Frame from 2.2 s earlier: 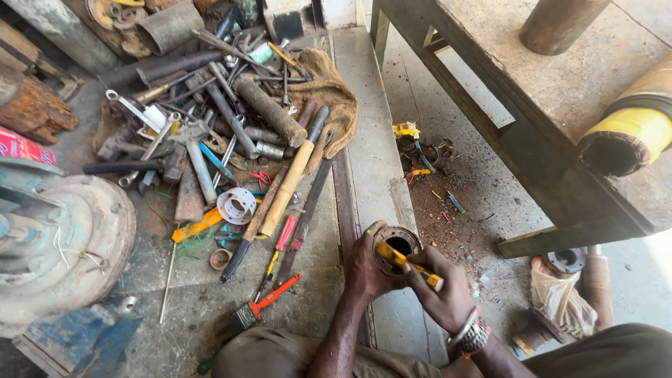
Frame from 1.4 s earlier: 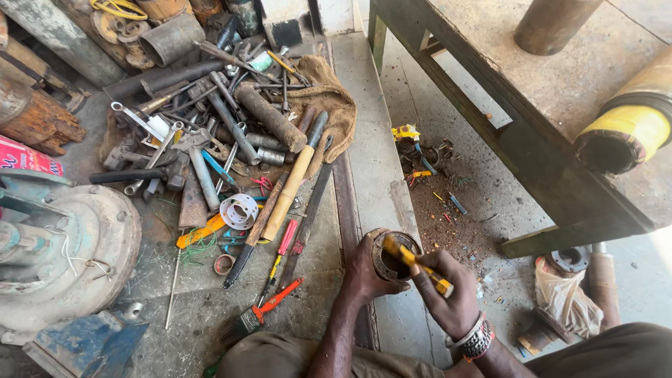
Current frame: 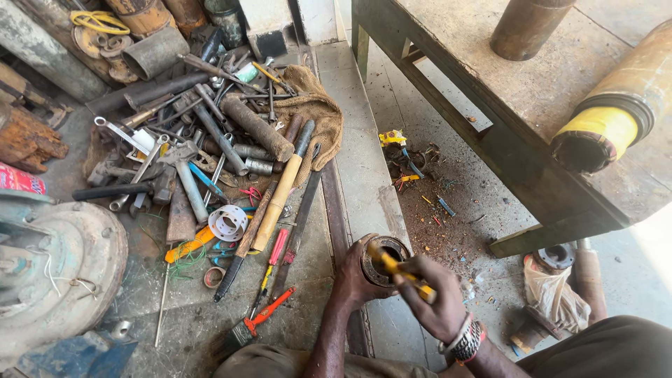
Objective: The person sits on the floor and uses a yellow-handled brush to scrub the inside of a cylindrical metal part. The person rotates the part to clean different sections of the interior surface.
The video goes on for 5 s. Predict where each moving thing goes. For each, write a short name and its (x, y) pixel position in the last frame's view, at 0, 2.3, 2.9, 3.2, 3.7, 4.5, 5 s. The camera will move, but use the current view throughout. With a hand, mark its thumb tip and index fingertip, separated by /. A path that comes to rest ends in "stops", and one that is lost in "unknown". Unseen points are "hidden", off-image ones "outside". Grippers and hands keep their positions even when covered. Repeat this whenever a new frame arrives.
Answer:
yellow-handled brush: (402, 274) (259, 371) (383, 240) (408, 193) (416, 179) (377, 252) (369, 257)
cylindrical metal part with holed rim: (384, 262) (346, 222) (346, 222) (346, 222) (346, 222) (345, 258) (343, 261)
left hand: (398, 294)/(370, 233) (288, 375)/(280, 364) (419, 320)/(412, 317) (425, 310)/(409, 303) (412, 357)/(413, 355) (378, 297)/(353, 234) (377, 294)/(355, 236)
right hand: (399, 278)/(402, 272) (280, 347)/(276, 338) (380, 236)/(375, 230) (412, 184)/(410, 188) (409, 195)/(407, 172) (371, 260)/(380, 243) (366, 263)/(377, 247)

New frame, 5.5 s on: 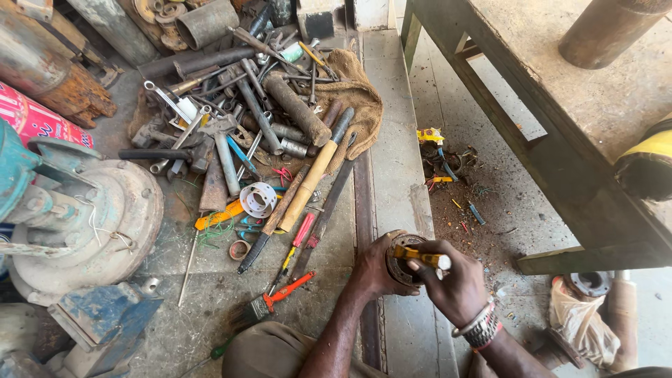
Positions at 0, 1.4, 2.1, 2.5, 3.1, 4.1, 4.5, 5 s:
yellow-handled brush: (420, 257) (427, 255) (427, 256) (431, 256) (431, 250) (434, 249) (432, 250) (440, 244)
cylindrical metal part with holed rim: (407, 261) (412, 256) (413, 256) (412, 257) (413, 256) (416, 255) (418, 254) (432, 255)
left hand: (419, 294)/(398, 233) (418, 287)/(391, 235) (420, 287)/(392, 227) (422, 286)/(392, 226) (421, 286)/(392, 227) (425, 283)/(390, 223) (423, 278)/(391, 224) (428, 284)/(397, 225)
right hand: (413, 262)/(421, 249) (419, 264)/(426, 249) (418, 266)/(422, 248) (423, 261)/(429, 248) (433, 247)/(438, 242) (427, 246)/(433, 239) (432, 245)/(440, 241) (442, 235)/(446, 240)

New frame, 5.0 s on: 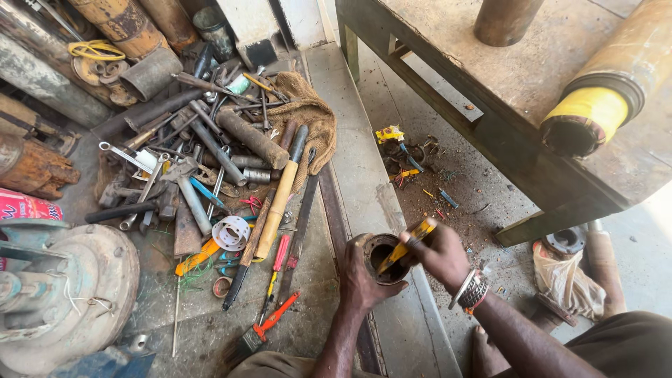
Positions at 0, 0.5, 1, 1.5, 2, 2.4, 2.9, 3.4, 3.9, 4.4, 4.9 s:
yellow-handled brush: (406, 245) (403, 244) (397, 259) (396, 257) (396, 257) (397, 259) (394, 259) (387, 265) (386, 264) (389, 262) (389, 258)
right hand: (405, 235)/(411, 239) (398, 244)/(402, 239) (390, 269)/(389, 252) (390, 266)/(391, 251) (388, 268)/(388, 255) (388, 267)/(390, 252) (386, 269)/(387, 257) (384, 272)/(384, 255) (384, 272)/(386, 256) (382, 269)/(383, 250) (382, 266)/(383, 247)

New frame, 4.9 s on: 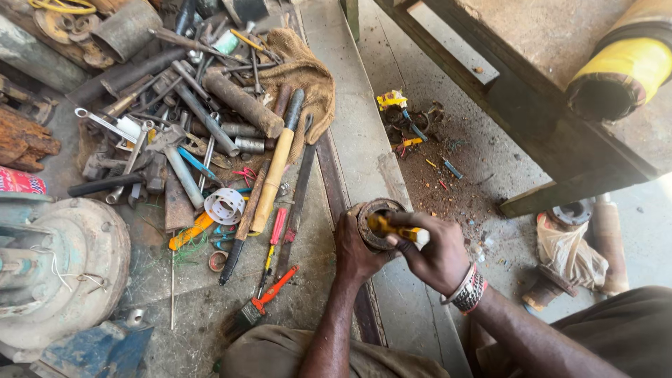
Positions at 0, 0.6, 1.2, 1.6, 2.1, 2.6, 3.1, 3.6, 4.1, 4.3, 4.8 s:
right hand: (389, 238)/(390, 218) (392, 236)/(392, 221) (390, 236)/(392, 221) (390, 242)/(390, 223) (389, 246)/(391, 228) (390, 244)/(390, 226) (390, 251)/(389, 234) (386, 245)/(389, 226) stops

